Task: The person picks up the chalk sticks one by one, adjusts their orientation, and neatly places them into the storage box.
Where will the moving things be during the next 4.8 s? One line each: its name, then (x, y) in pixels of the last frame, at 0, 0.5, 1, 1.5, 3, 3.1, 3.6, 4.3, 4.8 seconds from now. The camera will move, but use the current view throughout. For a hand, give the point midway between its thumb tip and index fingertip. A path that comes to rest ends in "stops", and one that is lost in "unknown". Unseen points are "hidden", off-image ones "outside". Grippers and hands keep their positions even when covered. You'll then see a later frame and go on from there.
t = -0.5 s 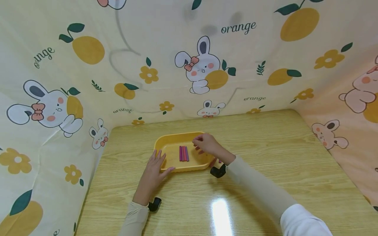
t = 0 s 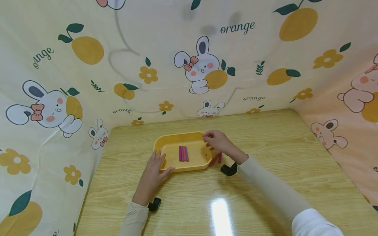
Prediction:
right hand: (206, 138) (217, 135) (226, 142) (227, 148) (227, 150) (228, 150) (227, 152) stops

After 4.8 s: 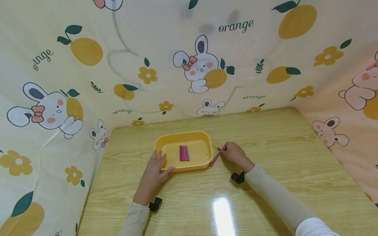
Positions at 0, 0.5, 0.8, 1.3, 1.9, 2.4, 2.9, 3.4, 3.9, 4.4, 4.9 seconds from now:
magenta chalk stick: (221, 151) (223, 149) (223, 147) (224, 145) (217, 142) (211, 140) (203, 140) (196, 142) (192, 146) (190, 148) (190, 151)
right hand: (225, 153) (227, 150) (226, 147) (226, 141) (220, 139) (212, 137) (205, 138) (198, 140) (193, 143) (192, 146) (193, 149)

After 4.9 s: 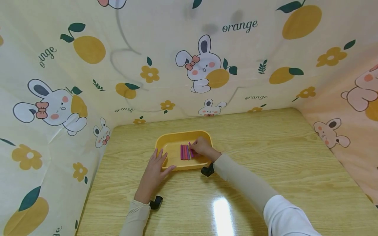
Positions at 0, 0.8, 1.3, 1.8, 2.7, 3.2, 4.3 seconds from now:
right hand: (194, 149) (193, 149) (193, 149) (193, 149) (195, 148) (196, 144) (217, 138)

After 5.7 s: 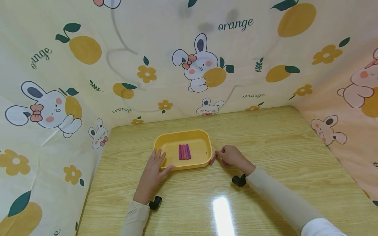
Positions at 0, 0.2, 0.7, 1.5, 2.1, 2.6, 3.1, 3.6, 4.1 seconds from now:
dusty pink chalk stick: (213, 159) (213, 159) (213, 159) (217, 153) (217, 153) (218, 152) (222, 148) (221, 142) (213, 141)
right hand: (222, 157) (221, 156) (218, 154) (222, 156) (223, 158) (223, 155) (224, 149) (223, 140) (215, 138)

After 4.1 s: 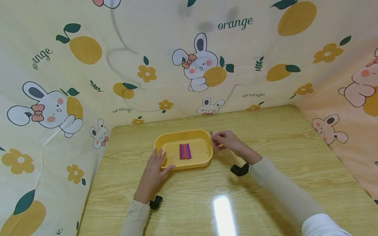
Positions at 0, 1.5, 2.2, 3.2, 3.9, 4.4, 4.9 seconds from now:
dusty pink chalk stick: (213, 140) (197, 142) (192, 143) (191, 147) (191, 150) stops
right hand: (215, 138) (199, 140) (194, 143) (193, 146) (194, 149) stops

